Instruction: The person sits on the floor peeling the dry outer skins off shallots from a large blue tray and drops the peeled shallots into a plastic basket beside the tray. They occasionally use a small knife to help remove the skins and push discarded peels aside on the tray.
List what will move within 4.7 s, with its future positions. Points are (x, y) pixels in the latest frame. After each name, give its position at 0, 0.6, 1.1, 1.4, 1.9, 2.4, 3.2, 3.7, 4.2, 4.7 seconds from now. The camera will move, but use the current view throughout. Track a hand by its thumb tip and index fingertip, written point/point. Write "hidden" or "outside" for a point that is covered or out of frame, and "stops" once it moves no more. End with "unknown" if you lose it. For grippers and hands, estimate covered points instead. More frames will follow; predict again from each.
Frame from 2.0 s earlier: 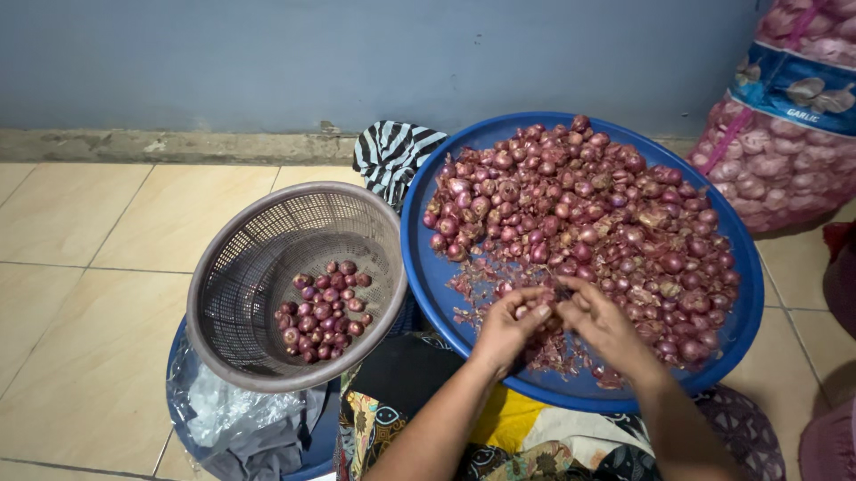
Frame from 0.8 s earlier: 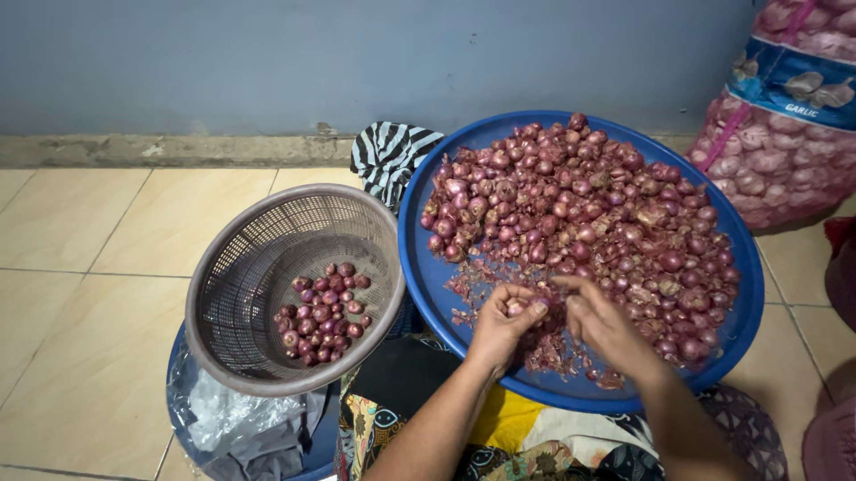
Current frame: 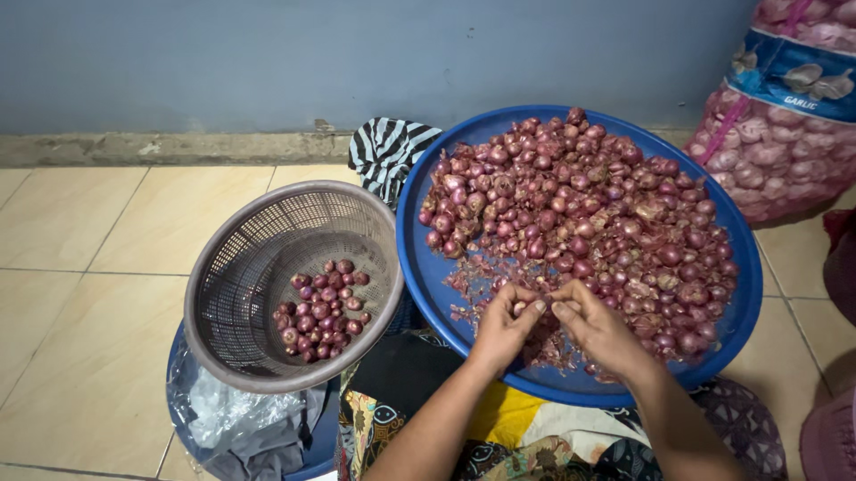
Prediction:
small green-handled knife: (555, 302) (556, 302) (572, 297) (565, 306) (585, 292) (584, 303) (578, 304) (556, 310) (557, 312) hidden
small red shallot: (544, 301) (540, 299) (546, 300) (552, 311) (537, 309) (522, 308) (520, 305) (517, 304) (518, 306) (532, 315)
round purple shallot: hidden hidden hidden hidden (535, 308) (547, 301) (549, 297) (544, 305) (544, 308) (549, 313)
left hand: (542, 307)/(536, 304) (541, 306)/(533, 288) (548, 309)/(540, 293) (555, 318)/(539, 293) (534, 299)/(538, 299) (545, 306)/(547, 298) (545, 308)/(541, 297) (549, 317)/(535, 297) (548, 316)/(532, 299) (560, 326)/(540, 309)
right hand: (557, 309)/(552, 305) (561, 316)/(548, 292) (571, 301)/(570, 289) (559, 301)/(562, 299) (576, 308)/(587, 285) (557, 306)/(556, 295) (560, 302)/(553, 285) (560, 322)/(548, 290) (557, 320)/(549, 293) (559, 303)/(550, 292)

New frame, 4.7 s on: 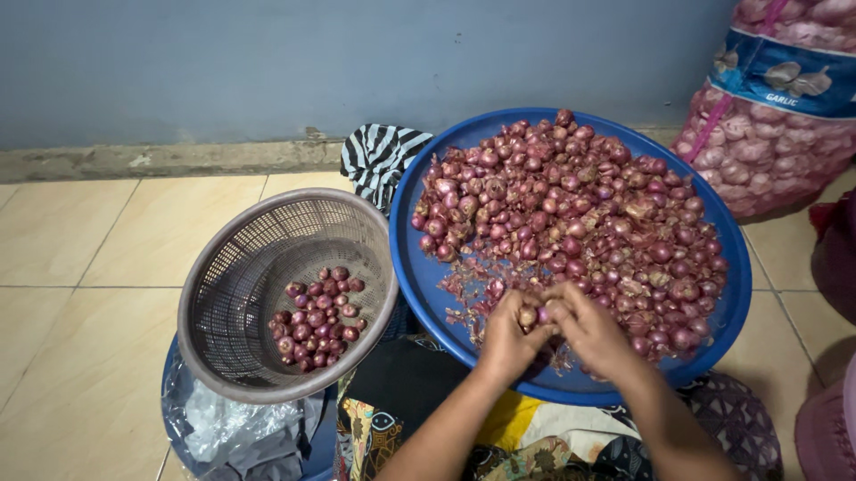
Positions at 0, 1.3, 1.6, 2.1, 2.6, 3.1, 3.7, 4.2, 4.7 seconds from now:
small green-handled knife: hidden (549, 299) (562, 291) (580, 290) (588, 304) (586, 300) (623, 277) (593, 321) (585, 307)
small red shallot: (527, 317) (518, 333) (516, 329) (520, 324) (517, 315) (499, 308) hidden hidden hidden
round purple shallot: (544, 314) (534, 302) (527, 295) (534, 303) (514, 295) (497, 290) hidden hidden hidden
left hand: (555, 327)/(535, 310) (523, 298)/(529, 295) (516, 293)/(530, 288) (520, 297)/(533, 294) (493, 278)/(528, 280) (486, 272)/(500, 281) (516, 309)/(508, 269) (532, 327)/(523, 309) (545, 310)/(544, 290)
right hand: (554, 304)/(545, 293) (557, 311)/(543, 288) (563, 302)/(554, 284) (550, 305)/(551, 281) (563, 300)/(557, 280) (568, 302)/(567, 296) (611, 268)/(591, 266) (582, 333)/(586, 312) (559, 304)/(554, 289)

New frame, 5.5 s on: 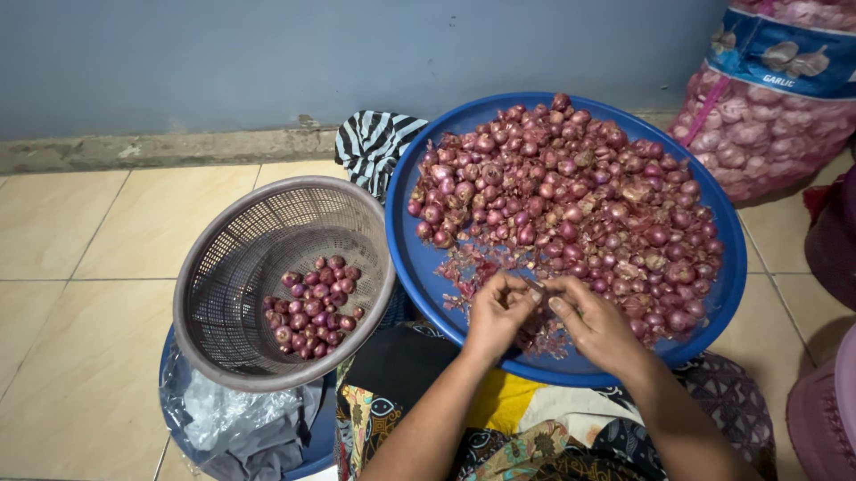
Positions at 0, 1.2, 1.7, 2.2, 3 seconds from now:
left hand: (535, 296)/(527, 292) (528, 290)/(528, 282) (526, 290)/(529, 277) stops

